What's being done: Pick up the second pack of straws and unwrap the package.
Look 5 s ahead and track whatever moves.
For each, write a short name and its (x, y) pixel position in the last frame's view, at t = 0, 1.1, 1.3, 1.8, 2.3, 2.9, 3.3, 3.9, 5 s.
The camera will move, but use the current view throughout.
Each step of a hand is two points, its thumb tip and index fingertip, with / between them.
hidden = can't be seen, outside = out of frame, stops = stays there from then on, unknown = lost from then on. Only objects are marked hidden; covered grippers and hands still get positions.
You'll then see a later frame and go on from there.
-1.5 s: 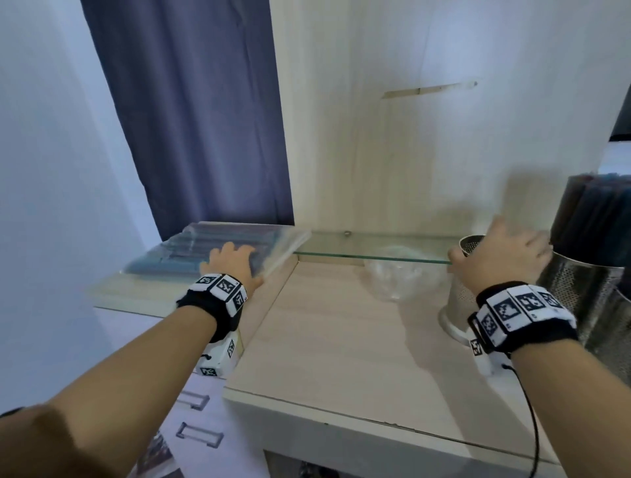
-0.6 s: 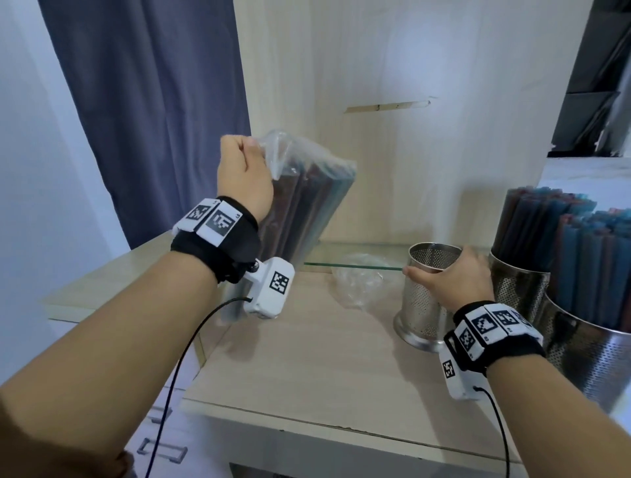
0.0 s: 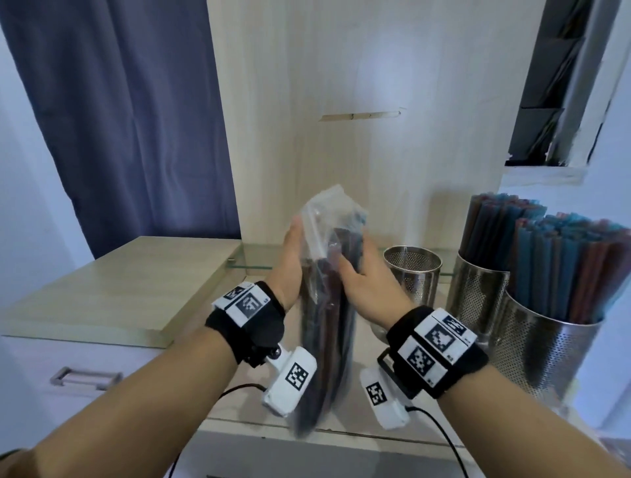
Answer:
clear plastic pack of straws: (327, 310) (348, 304) (348, 303) (351, 304) (351, 303) (346, 304) (342, 304) (347, 306) (352, 309)
left hand: (297, 210)/(349, 235) (345, 168)/(348, 181) (346, 169)/(343, 183) (352, 178)/(355, 180) (345, 175)/(353, 181) (349, 188)/(343, 203) (336, 197)/(335, 214) (356, 198)/(363, 208) (358, 208)/(370, 218)
right hand: (327, 244)/(347, 222) (348, 166)/(346, 193) (342, 174)/(342, 192) (342, 173)/(349, 192) (345, 177)/(344, 191) (343, 180)/(346, 203) (340, 199)/(343, 208) (359, 200)/(365, 212) (363, 215)/(360, 222)

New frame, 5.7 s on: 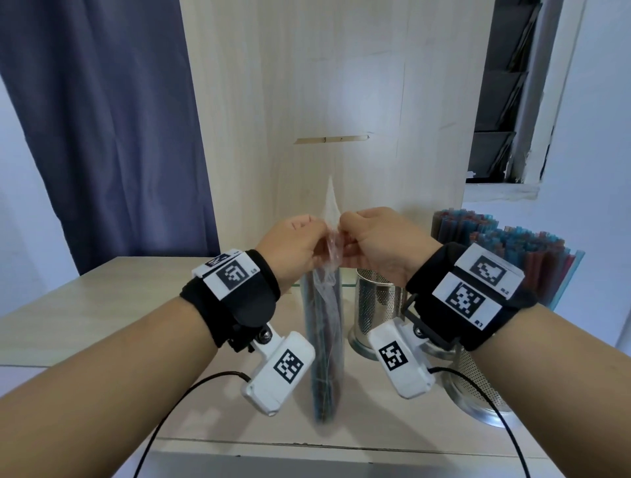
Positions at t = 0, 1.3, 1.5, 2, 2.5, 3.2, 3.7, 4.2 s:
clear plastic pack of straws: (324, 321) (325, 318) (326, 322) (326, 329) (317, 317) (310, 317) (310, 310) (310, 305)
left hand: (327, 231)/(336, 236) (312, 272)/(285, 208) (307, 274)/(280, 222) (324, 315)/(313, 251) (324, 323)/(311, 245) (317, 338)/(302, 268) (325, 330)/(292, 265) (319, 320)/(269, 254)
right hand: (336, 224)/(334, 234) (353, 277)/(359, 204) (345, 292)/(352, 216) (338, 307)/(347, 232) (326, 326)/(316, 264) (301, 287)/(342, 235) (296, 279)/(320, 254) (310, 250)/(333, 235)

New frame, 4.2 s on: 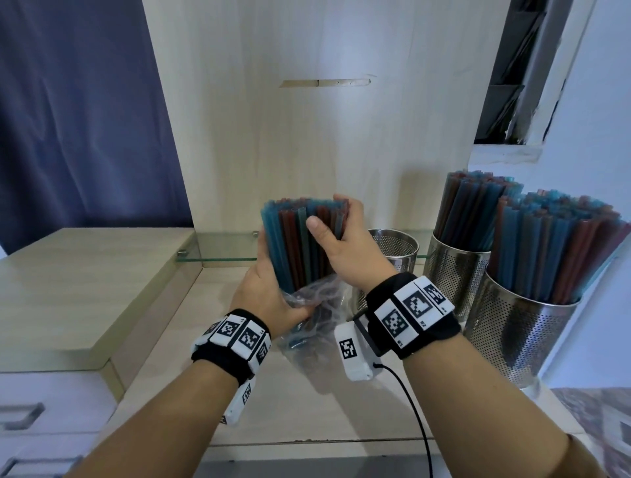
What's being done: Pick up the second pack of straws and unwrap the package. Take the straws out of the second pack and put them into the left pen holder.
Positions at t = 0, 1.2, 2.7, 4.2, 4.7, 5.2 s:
clear plastic pack of straws: (308, 284) (298, 277) (292, 279) (297, 277) stops
perforated metal pen holder: (390, 268) (390, 268) (390, 268) (390, 268) (390, 268) (362, 288)
bunch of red and blue straws: hidden hidden (330, 215) (409, 176) (379, 226) (368, 227)
left hand: (317, 299)/(256, 224) (317, 301)/(265, 238) (315, 291)/(257, 236) (310, 289)/(259, 241) stops
right hand: (308, 219)/(333, 200) (310, 246)/(307, 227) (316, 177)/(316, 181) (395, 135)/(402, 126) (358, 217)/(373, 212) (356, 216)/(368, 225)

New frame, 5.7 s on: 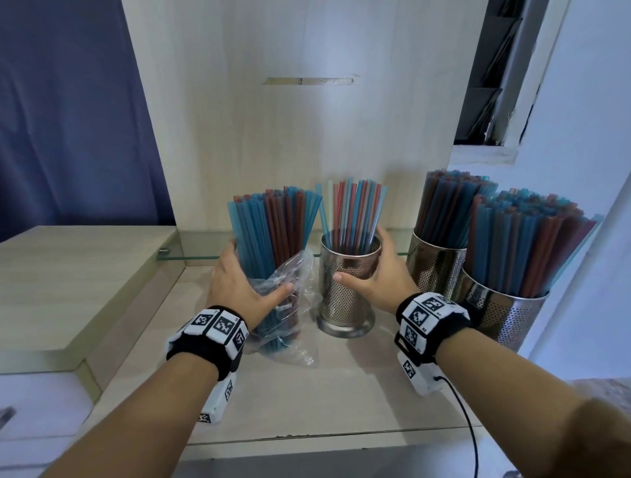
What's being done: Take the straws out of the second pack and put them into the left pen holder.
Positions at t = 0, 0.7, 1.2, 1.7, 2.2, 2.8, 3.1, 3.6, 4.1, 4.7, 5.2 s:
clear plastic pack of straws: (278, 274) (294, 239) (310, 252) (319, 251) (311, 253) (318, 253) stops
perforated metal pen holder: (347, 283) (356, 277) (358, 274) (358, 275) (356, 273) (358, 273) (359, 273) (360, 274) (358, 274) (360, 273) (365, 273)
bunch of red and blue straws: (352, 225) (352, 222) (352, 222) (353, 222) (352, 221) (353, 220) (353, 221) (354, 221) (353, 221) (353, 220) (363, 213)
bunch of mostly blue straws: hidden hidden hidden hidden hidden (258, 228) (250, 217) (233, 159) (276, 216) (290, 266) (326, 178)
left hand: (291, 285)/(234, 239) (294, 249)/(240, 227) (304, 240)/(240, 245) (309, 233)/(263, 200) (297, 223)/(263, 225) (269, 208)/(261, 224) (258, 179)/(256, 191) (205, 93)/(217, 106) (288, 141)/(284, 156) (311, 234)/(306, 243) (338, 145)/(340, 170)

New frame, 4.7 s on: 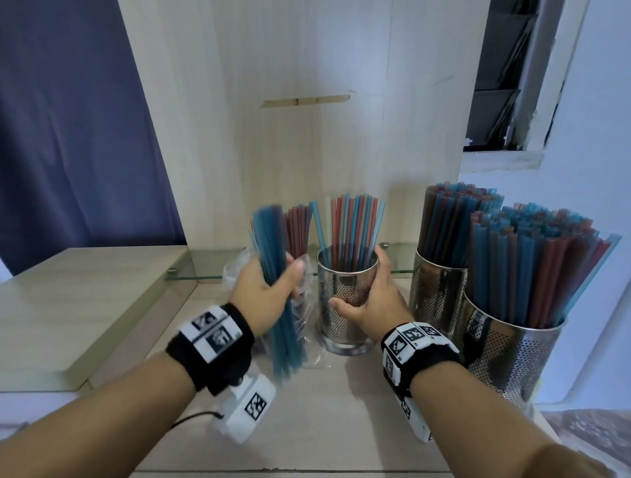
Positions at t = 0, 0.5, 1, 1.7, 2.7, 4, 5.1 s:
clear plastic pack of straws: (299, 286) (299, 286) (299, 286) (299, 286) (292, 288) (287, 279) (283, 283)
bunch of mostly blue straws: (277, 291) (317, 198) (339, 227) hidden hidden hidden hidden
left hand: (299, 257)/(295, 266) (327, 165)/(332, 190) (365, 224)/(318, 178) (350, 230)/(318, 199) (317, 304)/(266, 258) (297, 269)/(235, 221) (351, 220)/(315, 186)

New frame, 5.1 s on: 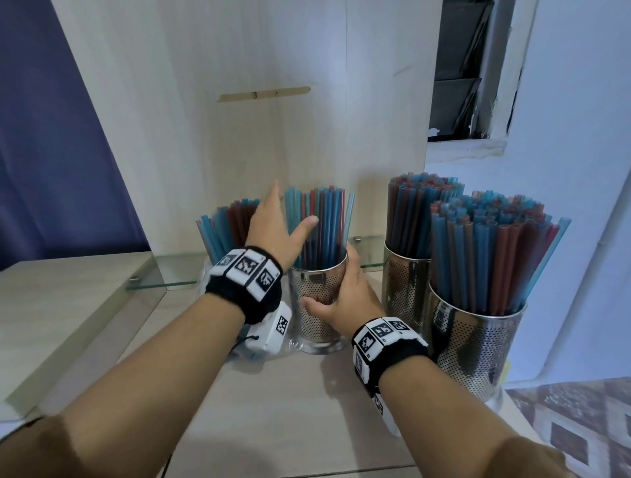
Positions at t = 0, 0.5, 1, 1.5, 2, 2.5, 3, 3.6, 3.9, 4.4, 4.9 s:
bunch of mostly blue straws: hidden hidden (220, 258) (217, 250) (150, 173) (179, 240) (153, 156) (108, 151) (218, 324) (203, 265) (168, 221)
left hand: (316, 217)/(277, 183) (236, 257)/(171, 241) (235, 241)/(221, 254) (216, 211)/(215, 225) (116, 102)/(118, 110) (168, 165)/(167, 176) (114, 80)/(113, 90) (62, 51)/(79, 86) (232, 266)/(230, 266) (222, 223)/(210, 231) (178, 185)/(189, 196)

